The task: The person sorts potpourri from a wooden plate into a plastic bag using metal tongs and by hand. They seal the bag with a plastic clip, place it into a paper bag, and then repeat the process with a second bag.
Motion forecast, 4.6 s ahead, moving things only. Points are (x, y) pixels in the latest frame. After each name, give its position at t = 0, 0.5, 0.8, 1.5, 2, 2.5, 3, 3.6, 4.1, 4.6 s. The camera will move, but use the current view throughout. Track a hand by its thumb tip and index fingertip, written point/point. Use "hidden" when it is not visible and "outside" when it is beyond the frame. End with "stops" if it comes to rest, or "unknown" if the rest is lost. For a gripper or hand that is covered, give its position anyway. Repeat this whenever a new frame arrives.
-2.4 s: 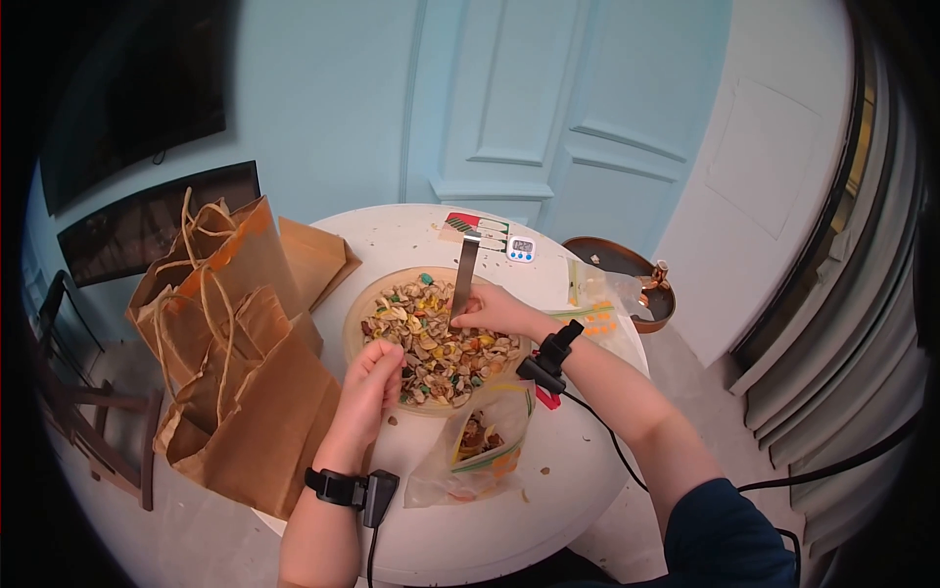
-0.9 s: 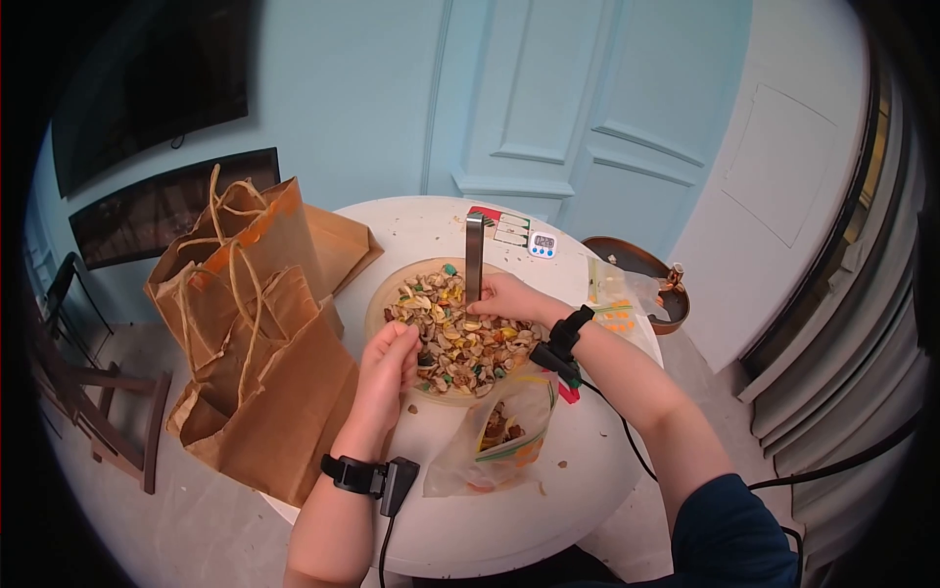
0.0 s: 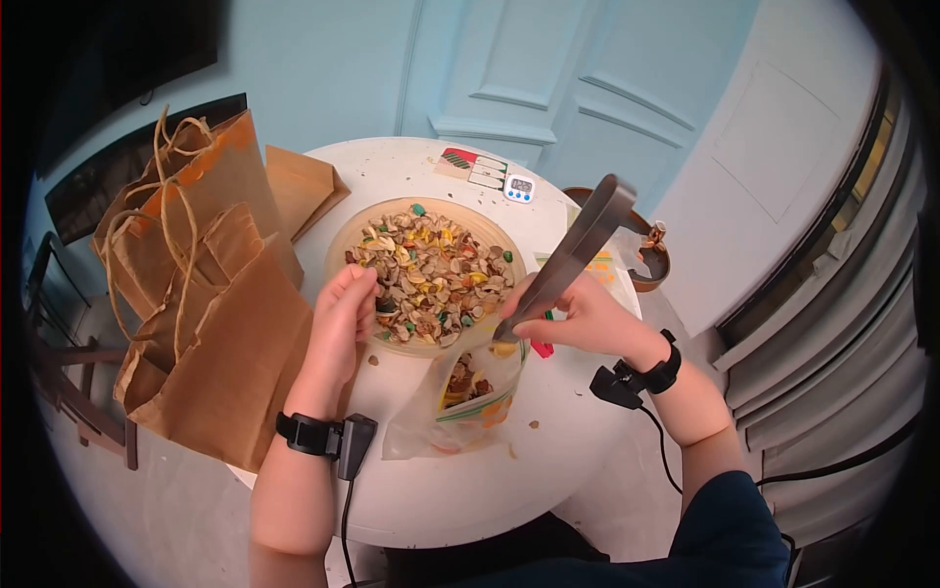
metal tongs: (566, 260) (519, 227) (487, 238) (564, 268) (510, 216) (483, 222) (528, 193) (553, 207) (495, 229) (534, 214)
right hand: (523, 328)/(505, 312) (489, 273)/(482, 252) (468, 281)/(460, 265) (523, 335)/(502, 315) (488, 258)/(483, 244) (477, 271)/(478, 258) (498, 245)/(490, 236) (519, 256)/(510, 238) (481, 281)/(480, 269) (499, 275)/(485, 265)

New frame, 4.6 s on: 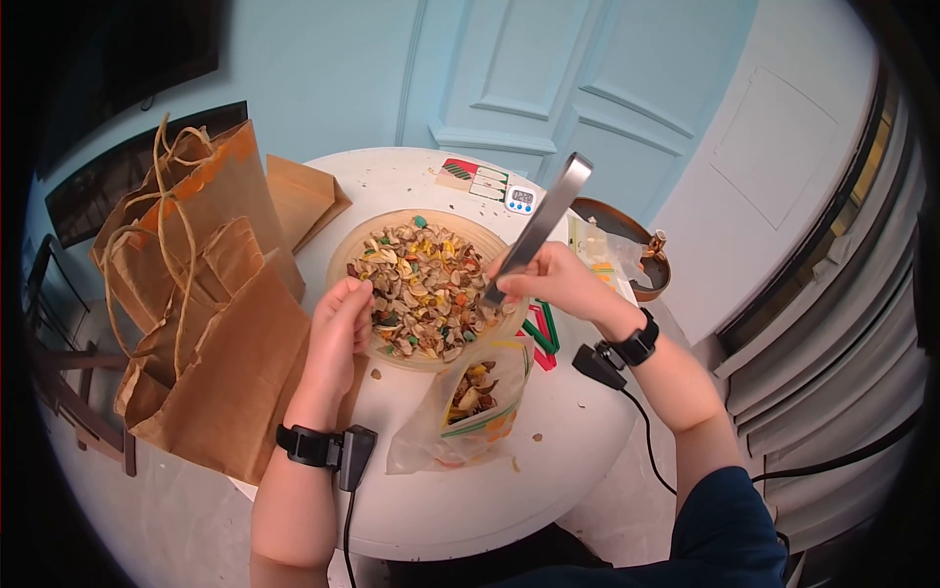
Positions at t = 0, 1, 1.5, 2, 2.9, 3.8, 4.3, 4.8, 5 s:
metal tongs: (538, 228) (480, 231) (480, 235) (501, 223) (563, 257) (456, 245) (518, 233) (549, 279) (506, 226)
orange potpourri piece: hidden (456, 305) (459, 312) (467, 301) (463, 386) stops
right hand: (503, 290)/(489, 279) (462, 287)/(456, 278) (461, 281)/(458, 283) (476, 266)/(467, 263) (523, 313)/(507, 287) (447, 295)/(440, 283) (478, 286)/(466, 275) (511, 345)/(493, 318) (467, 284)/(460, 254)

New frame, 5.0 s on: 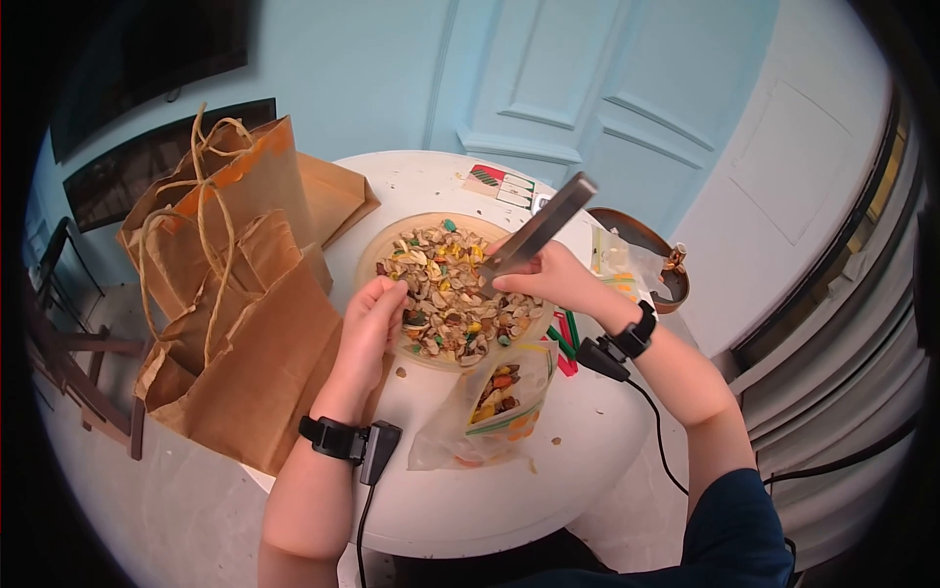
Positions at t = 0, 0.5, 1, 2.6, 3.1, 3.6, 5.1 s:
metal tongs: (538, 232) (472, 232) (478, 235) (516, 250) (497, 254) (533, 243) (480, 239)
right hand: (498, 286)/(491, 257) (445, 275)/(439, 251) (457, 279)/(447, 269) (491, 297)/(479, 268) (478, 292)/(470, 278) (498, 290)/(484, 277) (469, 282)/(475, 276)

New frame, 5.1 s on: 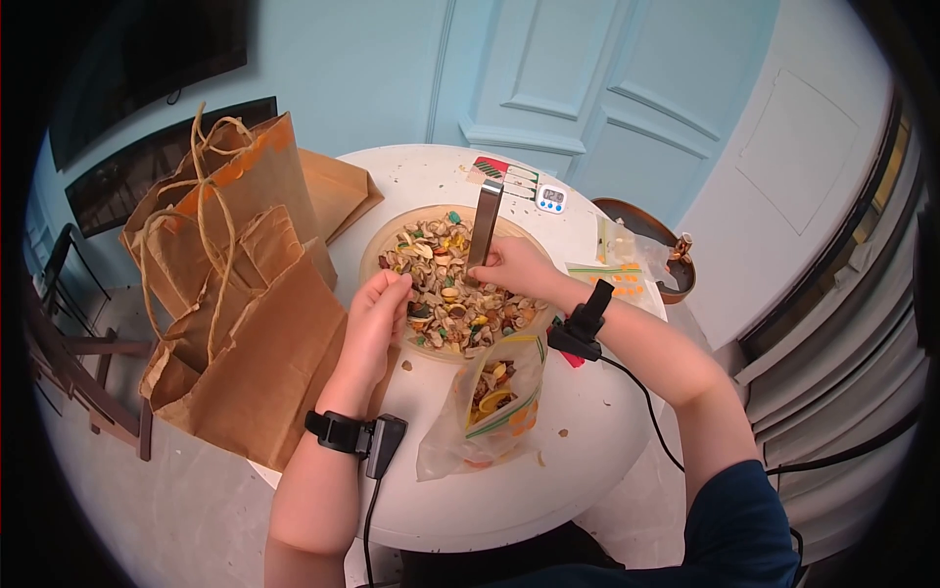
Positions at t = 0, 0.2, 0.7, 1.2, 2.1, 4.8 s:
metal tongs: (483, 231) (487, 229) (564, 253) (546, 244) (491, 242) (581, 284)
right hand: (473, 274)/(480, 268) (476, 272)/(482, 265) (536, 307)/(516, 297) (512, 312)/(491, 281) (477, 290)/(476, 278) (552, 366)/(526, 336)

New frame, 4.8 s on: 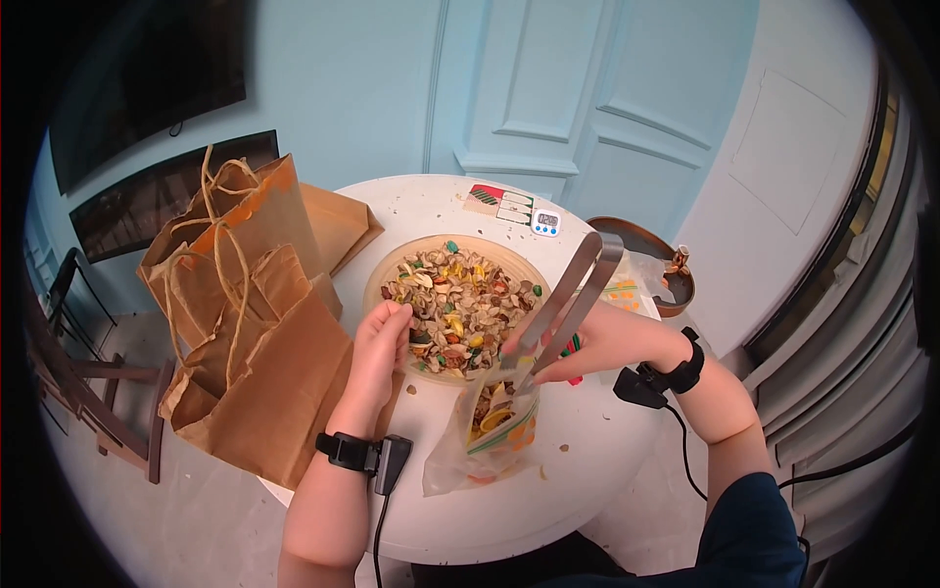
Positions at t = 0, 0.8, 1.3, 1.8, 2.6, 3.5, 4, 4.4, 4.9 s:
metal tongs: (566, 306) (491, 282) (533, 265) (512, 257) (489, 257) (467, 277) (460, 271) (496, 259) (554, 332)
right hand: (542, 382)/(517, 356) (484, 329)/(472, 311) (507, 318)/(494, 304) (491, 310)/(481, 292) (476, 302)/(471, 292) (456, 325)/(450, 302) (454, 318)/(450, 308) (474, 307)/(461, 298) (528, 401)/(501, 374)

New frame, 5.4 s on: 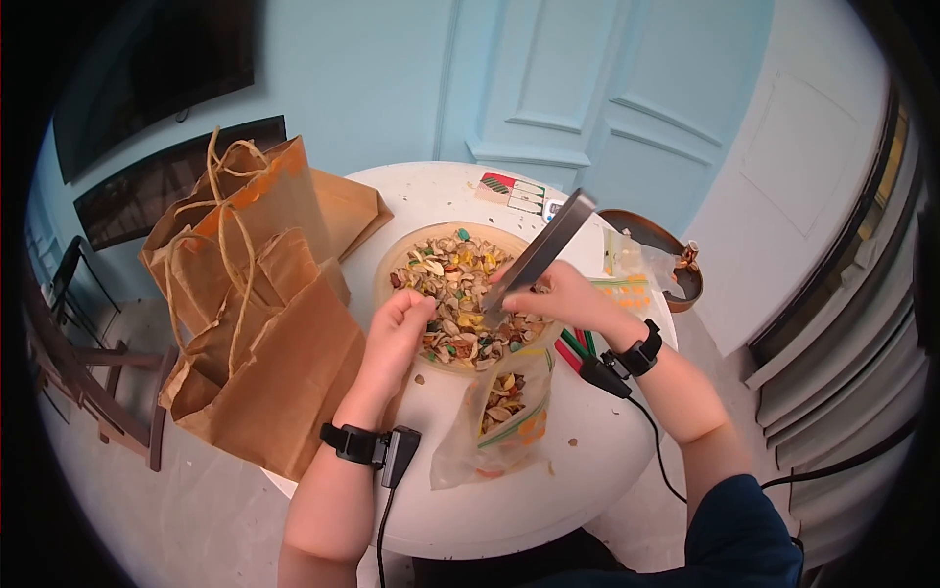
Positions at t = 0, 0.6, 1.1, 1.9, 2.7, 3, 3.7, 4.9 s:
metal tongs: (539, 254) (562, 263) (583, 258) (550, 296) (555, 301) (553, 301) (565, 302) (604, 291)
pale stringy potpourri piece: hidden hidden (493, 324) (531, 331) (523, 340) (527, 340) (525, 325) (551, 282)
left hand: (430, 300)/(428, 318) (471, 349)/(473, 338) (481, 320)/(479, 325) (517, 349)/(509, 338) (506, 350)/(508, 340) (500, 352)/(506, 341) (494, 332)/(489, 339) (517, 370)/(527, 365)
right hand: (510, 305)/(494, 283) (567, 261)/(541, 266) (574, 292)/(571, 290) (533, 341)/(527, 332) (537, 337)/(532, 342) (534, 340)/(525, 338) (543, 327)/(534, 332) (579, 291)/(569, 297)

